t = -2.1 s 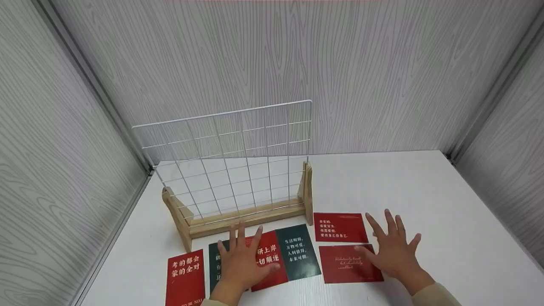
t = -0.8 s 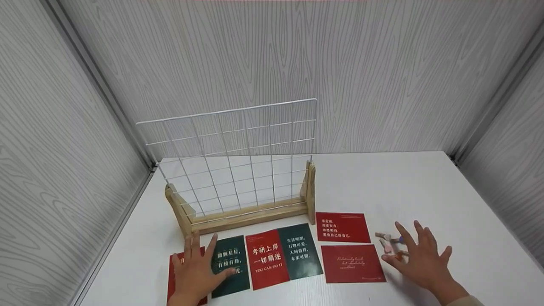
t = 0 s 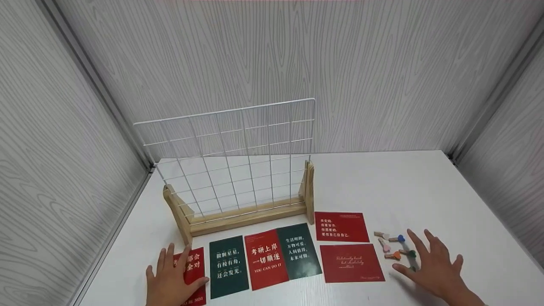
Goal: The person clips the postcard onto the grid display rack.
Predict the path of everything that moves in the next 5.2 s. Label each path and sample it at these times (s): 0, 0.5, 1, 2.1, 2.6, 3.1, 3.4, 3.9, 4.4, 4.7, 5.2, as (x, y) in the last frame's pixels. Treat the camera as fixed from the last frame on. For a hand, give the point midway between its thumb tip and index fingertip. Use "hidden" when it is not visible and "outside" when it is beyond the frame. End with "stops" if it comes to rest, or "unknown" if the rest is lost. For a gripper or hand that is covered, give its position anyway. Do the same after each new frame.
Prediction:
red postcard with large Chinese text (考的都会): (188, 280) (188, 280) (188, 280) (186, 280) (187, 280) (187, 279) (182, 277) (176, 269) (175, 253) (174, 244) (172, 234)
wooden clip with green heart: hidden (408, 270) (408, 270) (408, 271) (409, 267) (410, 256) (408, 251) (398, 239) (382, 225) (368, 219) (336, 215)
left hand: (195, 260) (189, 262) (185, 259) (179, 256) (178, 255) (170, 252) (165, 253) (159, 241) (157, 226) (155, 217) (153, 208)
right hand: (396, 244) (400, 256) (403, 263) (402, 268) (402, 266) (402, 253) (400, 245) (393, 231) (376, 218) (361, 212) (329, 210)

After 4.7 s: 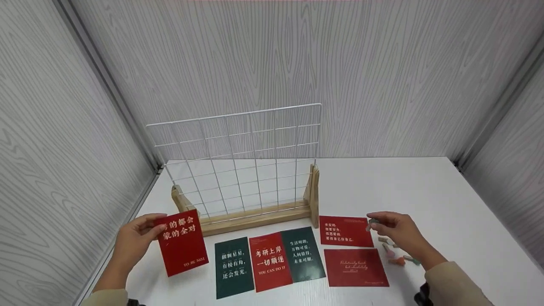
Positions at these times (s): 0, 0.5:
wooden clip with green heart: (372, 224) (340, 219)
right hand: (365, 216) (333, 214)

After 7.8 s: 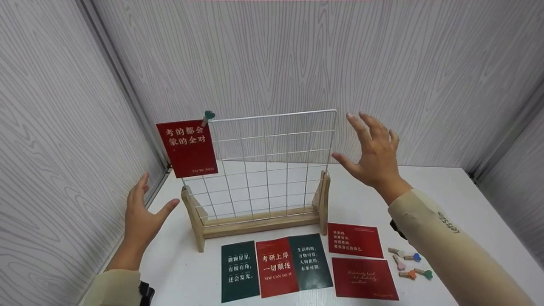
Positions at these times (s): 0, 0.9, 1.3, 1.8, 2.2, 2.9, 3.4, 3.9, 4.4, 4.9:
dark green postcard with three lines of text: (240, 271) (240, 271) (240, 271) (240, 271) (240, 271) (240, 271) (239, 270) (239, 270) (239, 270) (238, 260)
wooden clip with blue heart: (412, 257) (412, 257) (412, 257) (412, 257) (412, 257) (412, 257) (413, 258) (414, 255) (414, 249) (407, 241)
left hand: (160, 183) (191, 226) (199, 239) (212, 244) (222, 245) (226, 245) (225, 246) (225, 245) (223, 243) (219, 233)
right hand: (336, 132) (379, 178) (392, 199) (400, 220) (403, 232) (403, 249) (404, 255) (406, 251) (407, 242) (400, 233)

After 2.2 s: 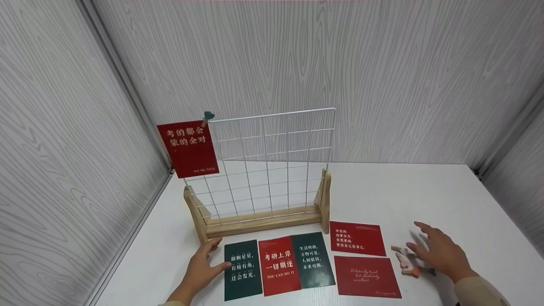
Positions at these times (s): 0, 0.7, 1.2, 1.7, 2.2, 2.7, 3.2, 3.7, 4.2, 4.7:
dark green postcard with three lines of text: (243, 269) (243, 270) (242, 269) (242, 269) (242, 269) (240, 259) (236, 242) (238, 224) (239, 206) (239, 189)
wooden clip with blue heart: (415, 255) (415, 255) (416, 256) (417, 253) (417, 247) (409, 239) (392, 231) (360, 215) (337, 203) (317, 191)
left hand: (225, 245) (228, 244) (228, 246) (228, 244) (225, 242) (222, 232) (217, 215) (217, 200) (216, 183) (217, 168)
right hand: (406, 230) (405, 247) (406, 252) (409, 249) (409, 240) (403, 231) (387, 222) (357, 209) (332, 197) (315, 185)

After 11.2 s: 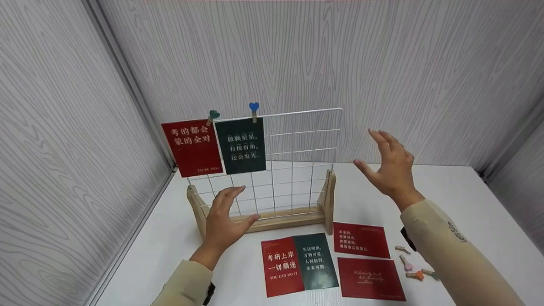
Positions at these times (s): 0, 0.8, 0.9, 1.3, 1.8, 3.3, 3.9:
wooden clip with white heart: (402, 249) (402, 249) (402, 249) (402, 249) (402, 249) (404, 247) (404, 234)
left hand: (249, 196) (261, 227) (261, 230) (264, 238) (265, 240) (269, 244) (263, 240)
right hand: (358, 142) (388, 191) (390, 196) (397, 213) (397, 230) (399, 245) (397, 231)

